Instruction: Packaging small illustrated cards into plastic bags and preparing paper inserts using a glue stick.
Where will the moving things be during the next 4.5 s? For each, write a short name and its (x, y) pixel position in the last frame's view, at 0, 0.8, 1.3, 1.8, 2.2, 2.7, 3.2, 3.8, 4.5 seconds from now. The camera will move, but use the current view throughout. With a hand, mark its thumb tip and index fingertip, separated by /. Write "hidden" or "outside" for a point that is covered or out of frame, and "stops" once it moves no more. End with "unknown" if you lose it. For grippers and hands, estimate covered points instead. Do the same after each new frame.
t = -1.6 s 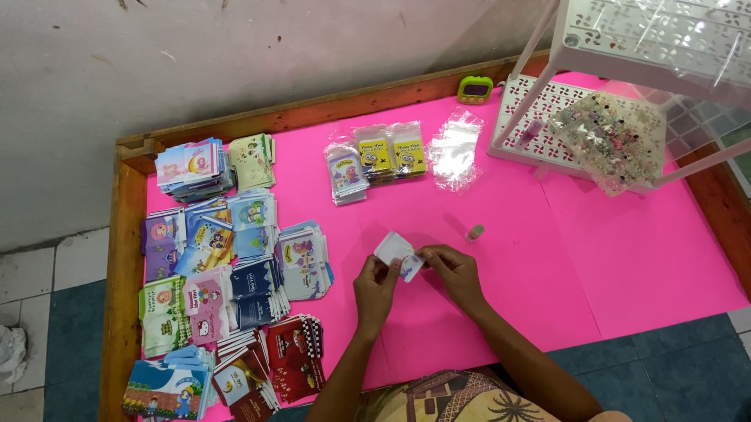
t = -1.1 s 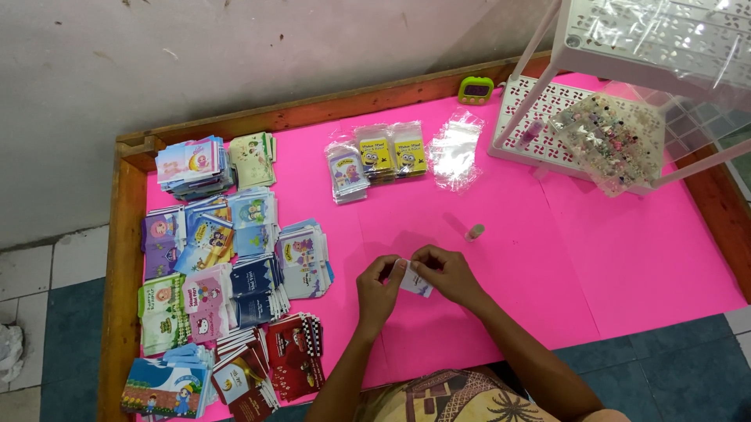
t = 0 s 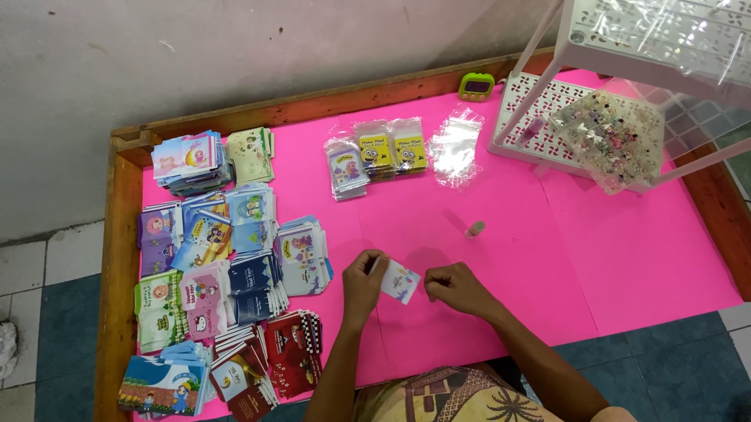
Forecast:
small illustrated card envelope: (399, 281) (401, 269) (406, 291) (403, 288) (406, 286) (419, 269) (419, 266) (415, 293) (399, 265)
left hand: (384, 259)/(388, 262) (387, 261)/(373, 237) (400, 266)/(401, 265) (394, 263)/(395, 268) (404, 264)/(401, 261) (397, 268)/(399, 265) (402, 266)/(398, 264) (407, 268)/(408, 270) (384, 253)/(383, 251)
right hand: (431, 287)/(424, 295) (411, 293)/(417, 249) (410, 273)/(408, 281) (426, 284)/(429, 294) (417, 290)/(417, 288) (423, 264)/(431, 240) (421, 271)/(418, 255) (415, 275)/(411, 278) (461, 238)/(457, 235)

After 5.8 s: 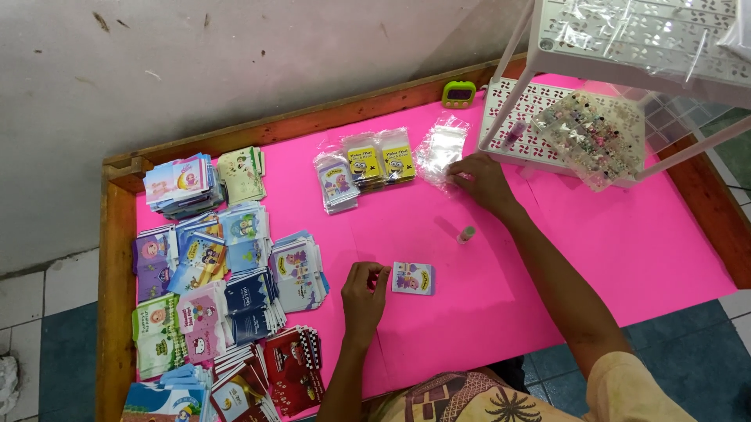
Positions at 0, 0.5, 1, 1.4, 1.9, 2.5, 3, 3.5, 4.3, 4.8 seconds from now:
small illustrated card envelope: (413, 278) (413, 278) (409, 280) (409, 284) (418, 280) (403, 285) (396, 275) (394, 267) stops
clear plastic bag: (444, 152) (401, 232) (371, 264) (365, 263) (367, 260) (376, 260) (382, 267) (390, 264) stops
left hand: (387, 267)/(382, 274) (383, 269)/(377, 291) (371, 269)/(371, 261) (364, 265)/(354, 254) (362, 263)/(350, 256) (377, 265)/(367, 256) (383, 269)/(365, 251) (401, 280)/(376, 255) (378, 268)/(377, 266) (392, 273)/(389, 276)
right hand: (449, 178)/(448, 174) (421, 238)/(411, 233) (415, 260)/(410, 247) (407, 296)/(408, 269) (420, 283)/(421, 268) (403, 284)/(410, 274) (408, 284)/(409, 268) (409, 277)/(408, 264) (412, 276)/(412, 264) (412, 275)/(415, 269)

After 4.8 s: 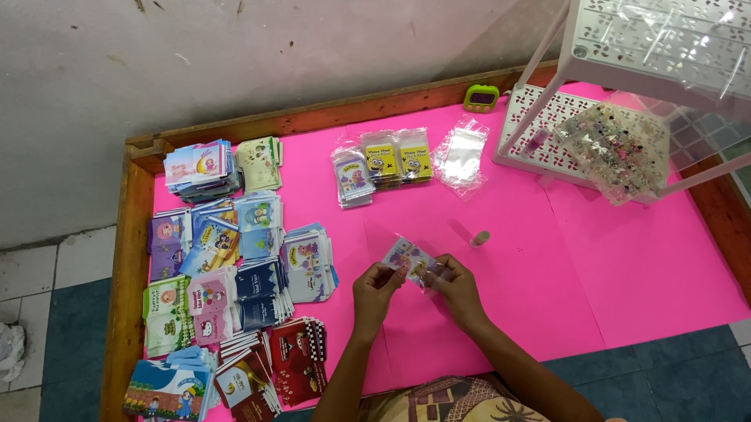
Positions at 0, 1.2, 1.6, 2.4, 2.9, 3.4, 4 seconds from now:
small illustrated card envelope: (411, 263) (404, 258) (415, 267) (376, 219) (356, 178) stops
clear plastic bag: (406, 259) (404, 250) (416, 257) (375, 214) (355, 173) stops
left hand: (404, 271)/(401, 275) (400, 271)/(392, 266) (423, 282)/(413, 270) (366, 235)/(353, 225) (347, 190)/(344, 187) (322, 219)/(316, 222) (324, 254)/(318, 256)
right hand: (424, 276)/(428, 270) (417, 272)/(417, 265) (433, 252)/(434, 253) (426, 266)/(425, 266) (420, 273)/(422, 267) stops

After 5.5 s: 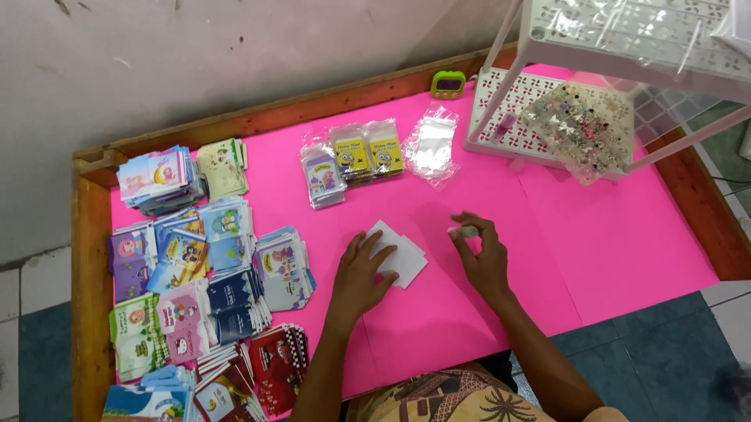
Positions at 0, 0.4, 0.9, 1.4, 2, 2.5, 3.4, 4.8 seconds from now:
glue stick: (465, 232) (427, 268) (436, 251) (431, 249) (424, 242) (427, 257) (432, 243) (431, 259)
unfolded illustrated envelope with white back: (395, 253) (381, 253) (379, 254) (378, 257) (376, 260) stops
right hand: (451, 231)/(461, 224) (414, 273)/(426, 261) (426, 256)/(433, 247) (424, 254)/(428, 246) (415, 247)/(422, 241) (419, 262)/(423, 254) (425, 247)/(429, 238) (424, 263)/(428, 252)

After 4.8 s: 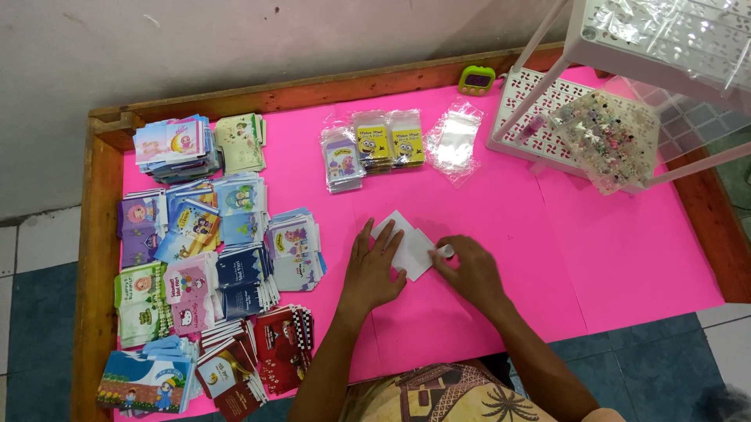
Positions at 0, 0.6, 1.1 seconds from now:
glue stick: (444, 252) (429, 226) (426, 272)
right hand: (436, 255)/(440, 245) (422, 230)/(425, 220) (420, 276)/(424, 265)

